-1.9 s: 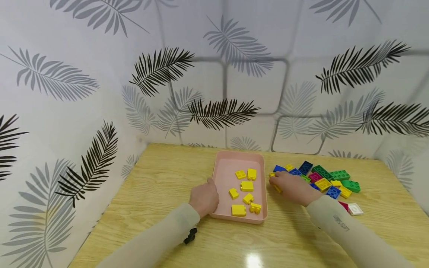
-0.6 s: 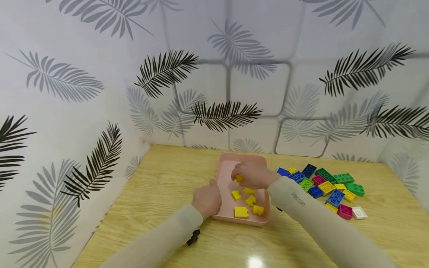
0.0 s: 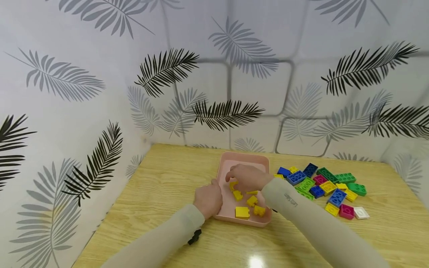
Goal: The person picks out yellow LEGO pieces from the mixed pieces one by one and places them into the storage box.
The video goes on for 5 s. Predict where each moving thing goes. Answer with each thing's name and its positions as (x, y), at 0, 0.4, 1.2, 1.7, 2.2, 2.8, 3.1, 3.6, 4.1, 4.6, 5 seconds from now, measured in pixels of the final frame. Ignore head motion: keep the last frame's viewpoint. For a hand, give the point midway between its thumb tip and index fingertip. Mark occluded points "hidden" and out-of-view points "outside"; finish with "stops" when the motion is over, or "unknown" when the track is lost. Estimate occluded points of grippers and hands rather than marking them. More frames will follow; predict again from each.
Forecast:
yellow square LEGO brick: (332, 209) (332, 209) (332, 209) (332, 209) (331, 211) (321, 214) (317, 215) (308, 207) (269, 190) (261, 195) (261, 196)
right hand: (231, 182) (240, 184) (282, 195) (306, 202) (316, 208) (310, 209) (305, 211) (295, 204) (262, 191) (253, 194) (252, 196)

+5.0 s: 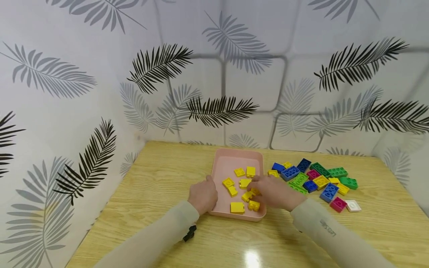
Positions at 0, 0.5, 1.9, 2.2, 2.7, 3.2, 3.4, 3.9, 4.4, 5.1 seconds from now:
yellow square LEGO brick: (273, 173) (273, 173) (270, 177) (272, 181) (272, 185) (268, 179) (264, 177) (256, 178) stops
right hand: (247, 192) (247, 191) (264, 178) (264, 179) (265, 184) (261, 178) (257, 176) (250, 178) (250, 180) (257, 179)

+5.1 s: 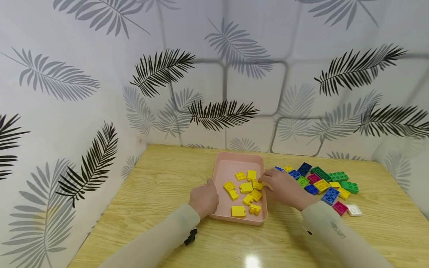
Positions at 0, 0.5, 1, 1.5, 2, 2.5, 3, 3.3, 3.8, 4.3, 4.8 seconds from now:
yellow rectangular LEGO brick: (322, 185) (322, 185) (321, 186) (320, 186) (319, 187) (318, 187) (309, 182) (286, 182) (239, 196) (226, 201) (225, 206)
right hand: (257, 183) (277, 189) (300, 186) (308, 185) (307, 185) (306, 186) (298, 180) (276, 182) (234, 194) (224, 199) (224, 203)

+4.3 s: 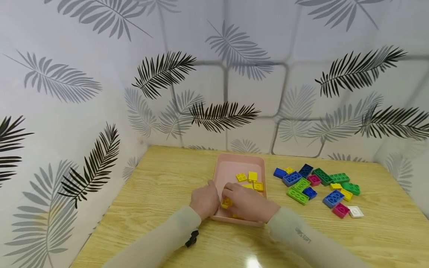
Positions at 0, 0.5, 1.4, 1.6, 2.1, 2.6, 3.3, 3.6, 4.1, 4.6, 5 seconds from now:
small yellow LEGO brick: (290, 170) (290, 170) hidden hidden hidden (286, 169) (285, 168) (284, 163) (254, 166) (233, 172) (229, 175)
right hand: (225, 200) (225, 204) (265, 178) (273, 171) (279, 165) (279, 167) (280, 167) (276, 164) (249, 167) (230, 172) (227, 174)

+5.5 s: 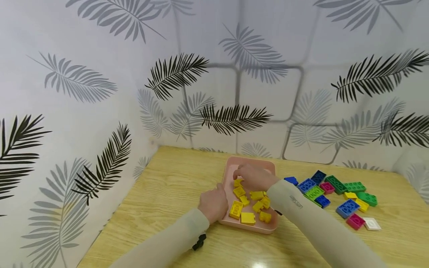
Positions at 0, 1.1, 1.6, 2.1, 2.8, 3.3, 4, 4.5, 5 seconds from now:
yellow square LEGO brick: (362, 205) (362, 205) (362, 205) (363, 204) (363, 205) (360, 198) (289, 207) (262, 223) (262, 223)
right hand: (237, 179) (301, 191) (336, 194) (349, 198) (347, 203) (342, 195) (280, 206) (258, 218) (257, 218)

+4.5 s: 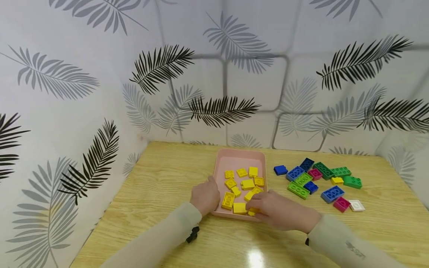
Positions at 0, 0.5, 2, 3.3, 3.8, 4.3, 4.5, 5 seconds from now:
flat yellow LEGO piece: (337, 180) (337, 180) (336, 182) (338, 184) (323, 173) (273, 167) (257, 167) (245, 172)
right hand: (248, 208) (248, 208) (318, 179) (328, 182) (312, 172) (267, 166) (252, 167) (240, 172)

